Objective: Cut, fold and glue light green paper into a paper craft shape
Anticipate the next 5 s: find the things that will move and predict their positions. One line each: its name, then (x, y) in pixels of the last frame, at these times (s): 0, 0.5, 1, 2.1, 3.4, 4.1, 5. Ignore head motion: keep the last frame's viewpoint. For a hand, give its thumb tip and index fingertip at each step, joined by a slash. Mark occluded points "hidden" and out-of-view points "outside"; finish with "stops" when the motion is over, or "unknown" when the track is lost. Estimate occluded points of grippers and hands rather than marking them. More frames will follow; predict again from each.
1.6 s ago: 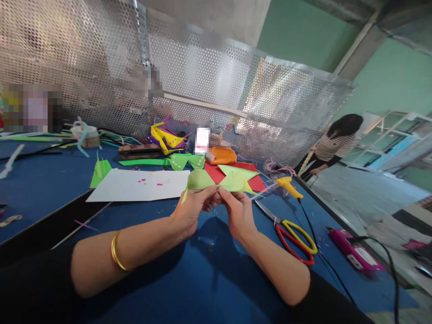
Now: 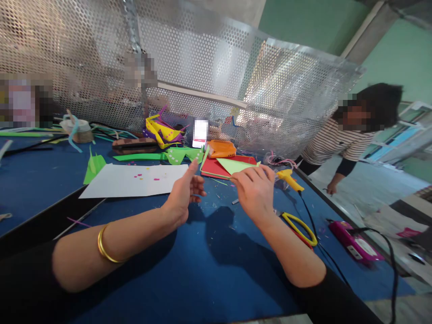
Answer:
light green paper glasses: (220, 176) (228, 187) (218, 186) (215, 193) (220, 186) (225, 181) (227, 177)
white paper sheet with pink spots: (134, 180) (134, 180) (134, 180) (134, 180) (134, 180) (142, 181) (188, 200)
left hand: (199, 162)/(204, 182) (213, 173)/(210, 164) (202, 185)/(197, 189) (200, 192)/(199, 193) (163, 167)/(165, 170) (185, 196)/(177, 193) (199, 217)/(202, 212)
right hand: (234, 177)/(232, 181) (236, 184)/(237, 189) (247, 175)/(241, 175) (235, 191)/(233, 192) (241, 185)/(241, 190) (245, 181)/(245, 186) (248, 179)/(245, 182)

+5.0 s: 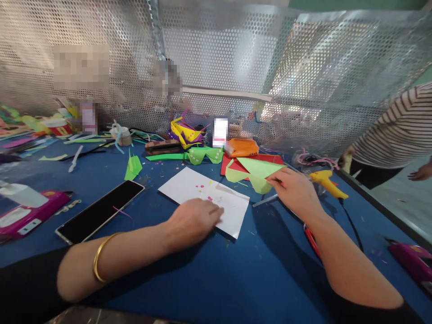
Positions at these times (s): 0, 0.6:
left hand: (216, 217)/(220, 212) (201, 184)/(202, 187)

